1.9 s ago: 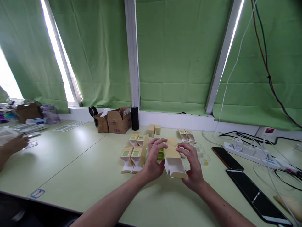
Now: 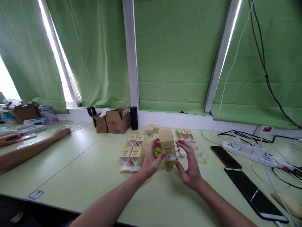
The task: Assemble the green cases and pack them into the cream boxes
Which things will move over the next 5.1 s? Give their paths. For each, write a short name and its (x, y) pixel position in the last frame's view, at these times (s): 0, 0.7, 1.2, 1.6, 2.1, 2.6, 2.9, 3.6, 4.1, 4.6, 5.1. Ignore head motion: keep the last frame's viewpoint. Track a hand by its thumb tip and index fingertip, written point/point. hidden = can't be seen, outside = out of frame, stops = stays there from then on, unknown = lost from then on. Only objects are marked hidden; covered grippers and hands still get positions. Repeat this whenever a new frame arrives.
cream box with green label: (168, 145) (169, 150) (172, 148) (171, 149) (170, 150) (170, 150) (170, 151) (171, 151) (172, 150) (172, 149) (170, 148)
left hand: (166, 151)/(161, 140) (165, 149)/(162, 142) (166, 154)/(165, 141) (167, 155)/(169, 145) (167, 152)/(168, 144) (167, 153)/(168, 145) (168, 154)/(169, 147) (168, 154)/(169, 147) (165, 163)/(170, 143) (173, 164)/(169, 142) (170, 158)/(167, 143)
right hand: (177, 159)/(178, 145) (175, 160)/(172, 148) (180, 154)/(176, 143) (178, 154)/(174, 144) (176, 156)/(173, 144) (176, 154)/(174, 144) stops

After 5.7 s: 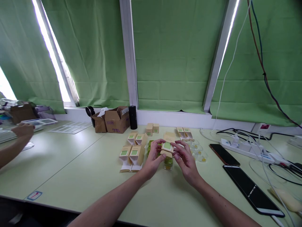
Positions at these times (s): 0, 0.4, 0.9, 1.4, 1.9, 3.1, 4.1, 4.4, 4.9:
cream box with green label: (168, 146) (167, 146) (167, 146) (169, 146) (169, 146) (169, 145) (170, 138) (164, 140) (159, 140)
left hand: (167, 154)/(165, 143) (166, 154)/(164, 143) (166, 153)/(164, 144) (167, 153)/(165, 144) (169, 155)/(166, 144) (168, 153)/(166, 146) (166, 152)/(165, 138) (164, 149)/(159, 136) (159, 144)/(152, 135)
right hand: (176, 154)/(171, 144) (175, 155)/(171, 145) (174, 156)/(171, 145) (173, 156)/(172, 144) (174, 154)/(172, 144) (174, 154)/(172, 146) (172, 157)/(174, 141) (172, 161)/(172, 142) (170, 163)/(167, 155)

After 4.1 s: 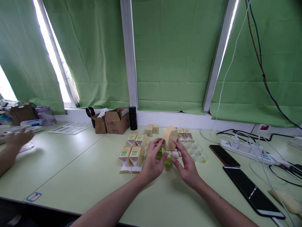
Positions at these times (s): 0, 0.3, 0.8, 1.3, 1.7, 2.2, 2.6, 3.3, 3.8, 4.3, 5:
cream box with green label: (170, 139) (164, 141) (159, 141) (170, 156) (169, 161) (164, 167) (164, 167) (163, 166) (166, 166) stops
green case with clear lid: (168, 165) (168, 165) (167, 163) (178, 160) (178, 161) (177, 160) (176, 161) (176, 160) (177, 153) (174, 149) (171, 152)
left hand: (166, 153)/(165, 139) (164, 150)/(159, 137) (159, 145)/(152, 136) (166, 160)/(165, 146) (163, 167)/(165, 153) (159, 172)/(162, 157) (161, 165)/(161, 165) (160, 154)/(162, 150) (161, 160)/(164, 150) stops
right hand: (172, 158)/(174, 142) (172, 162)/(172, 143) (170, 164)/(167, 156) (180, 163)/(176, 160) (180, 164)/(177, 160) (181, 164)/(176, 159) (180, 164)/(176, 159) (180, 165)/(175, 159) (181, 158)/(177, 152) (176, 154)/(177, 145) (174, 157)/(171, 149)

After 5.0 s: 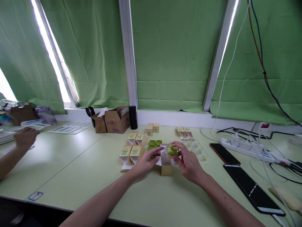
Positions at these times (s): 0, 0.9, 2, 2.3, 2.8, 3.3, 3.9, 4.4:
green case with clear lid: (172, 151) (168, 159) (167, 164) stops
right hand: (175, 155)/(172, 147) (171, 165)/(168, 157) (170, 159)/(169, 162) (174, 153)/(172, 155) (175, 153)/(174, 152) (174, 156)/(173, 152) (172, 156)/(173, 152) (170, 156)/(171, 153)

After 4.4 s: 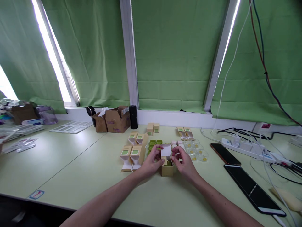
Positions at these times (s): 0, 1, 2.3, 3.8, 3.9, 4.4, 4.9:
left hand: (167, 161)/(163, 150) (165, 160)/(163, 150) (166, 159)/(165, 158) (161, 164)/(163, 165) stops
right hand: (170, 156)/(172, 153) (169, 158)/(171, 150) (171, 159)/(171, 159) (173, 165)/(173, 168) stops

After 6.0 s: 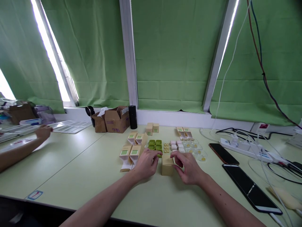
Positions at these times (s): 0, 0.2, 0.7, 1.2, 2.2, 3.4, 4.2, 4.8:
cream box with green label: (168, 165) (168, 165) (169, 164) (170, 164) (157, 131) (156, 130) (156, 129) (155, 132)
left hand: (157, 157)/(163, 156) (157, 158)/(161, 159) (157, 157)/(160, 159) (170, 170)/(173, 158) (157, 133)/(159, 127) (160, 140)/(160, 134) (162, 137)/(160, 131) (155, 147)/(158, 148)
right hand: (176, 167)/(171, 160) (178, 164)/(172, 157) (181, 158)/(175, 153) (181, 158)/(176, 151) (178, 159)/(174, 153) (177, 160)/(172, 154) (176, 161)/(171, 155) (174, 163)/(170, 163)

